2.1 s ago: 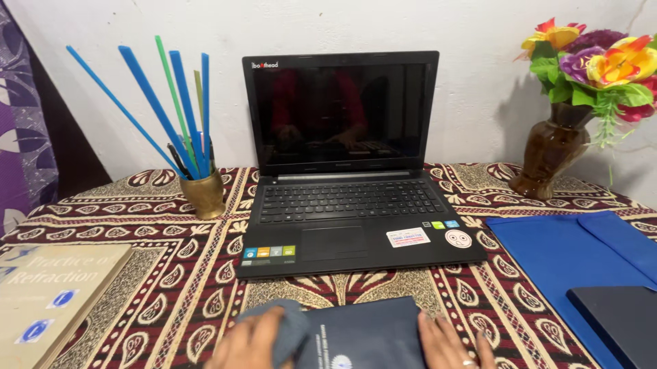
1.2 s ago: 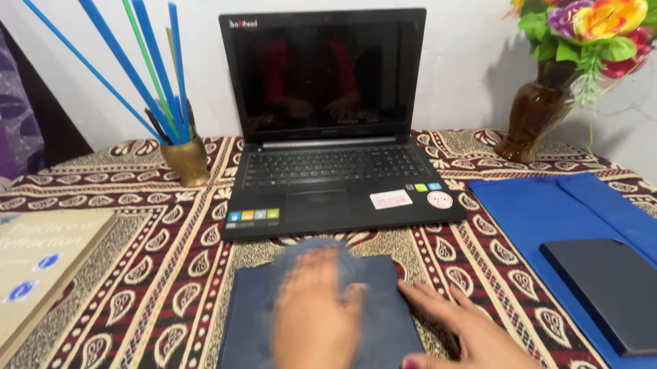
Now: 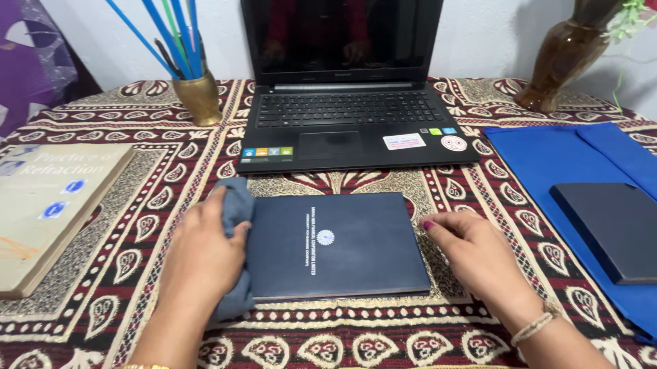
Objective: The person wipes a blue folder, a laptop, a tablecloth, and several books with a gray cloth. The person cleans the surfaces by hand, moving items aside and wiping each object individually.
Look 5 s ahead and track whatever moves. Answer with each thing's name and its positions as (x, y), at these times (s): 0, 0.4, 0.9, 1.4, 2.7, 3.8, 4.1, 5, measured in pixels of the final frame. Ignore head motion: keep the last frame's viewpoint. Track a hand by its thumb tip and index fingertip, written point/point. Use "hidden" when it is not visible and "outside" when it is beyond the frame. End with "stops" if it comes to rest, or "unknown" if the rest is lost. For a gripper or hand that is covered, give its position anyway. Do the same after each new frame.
gray-blue cloth: (232, 244) (171, 242) (171, 242) (171, 242) (307, 222) (165, 244) stops
navy diary with white logo: (331, 246) (334, 245) (339, 253) (337, 206) (342, 241) (339, 237) (352, 250) (345, 214)
left hand: (244, 230)/(216, 184) (260, 239)/(241, 222) (260, 240)/(254, 224) (229, 230)/(236, 212) (334, 208)/(316, 176) (272, 226)/(244, 205) (275, 218)/(262, 211) (264, 202)/(249, 170)
right hand: (426, 226)/(428, 221) (418, 223)/(411, 225) (429, 228)/(421, 218) (443, 222)/(439, 219) (412, 253)/(418, 211) (418, 222)/(422, 209) (426, 227)/(417, 225) (422, 209)/(424, 168)

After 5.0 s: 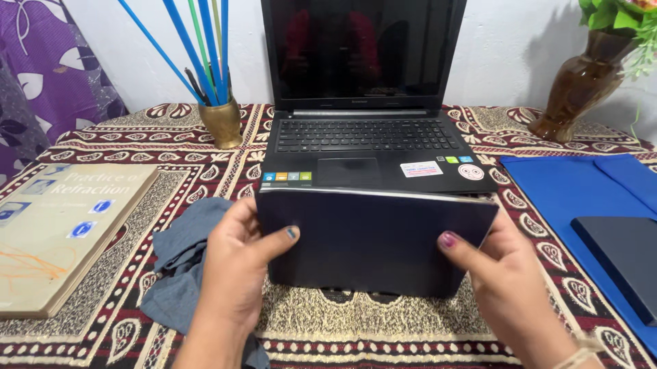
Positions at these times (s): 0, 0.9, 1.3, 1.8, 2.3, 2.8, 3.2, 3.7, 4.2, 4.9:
gray-blue cloth: (188, 261) (188, 261) (224, 271) (292, 268) (360, 272) (213, 309) (180, 294) stops
navy diary with white logo: (372, 241) (360, 260) (355, 264) (359, 266) (354, 269) (360, 263) (381, 267) (372, 272) (415, 234) (391, 284)
left hand: (293, 226)/(279, 194) (280, 270)/(302, 224) (237, 253)/(213, 209) (295, 271)/(282, 234) (364, 316)/(382, 282) (229, 271)/(209, 215) (310, 252)/(282, 219) (310, 255)/(286, 230) (352, 252)/(366, 220) (424, 317)/(399, 264)
right hand: (449, 239)/(450, 198) (429, 265)/(422, 263) (415, 275)/(406, 238) (409, 274)/(402, 238) (420, 278)/(405, 242) (424, 274)/(410, 240) (496, 220)/(455, 232) (454, 266)/(430, 243) (483, 238)/(464, 207) (457, 270)/(441, 250)

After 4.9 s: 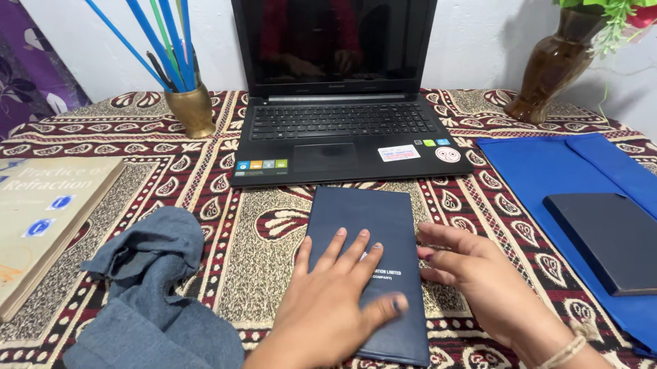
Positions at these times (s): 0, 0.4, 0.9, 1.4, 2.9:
navy diary with white logo: (364, 266) (362, 269) (363, 273) (357, 281) (366, 167)
left hand: (396, 298)/(372, 247) (321, 243)/(311, 237) (327, 259)/(296, 236) (324, 264)/(292, 229) (312, 247)/(304, 223)
right hand: (429, 250)/(416, 230) (438, 240)/(419, 236) (429, 244)/(413, 234) (418, 262)/(405, 244) (395, 245)/(402, 228)

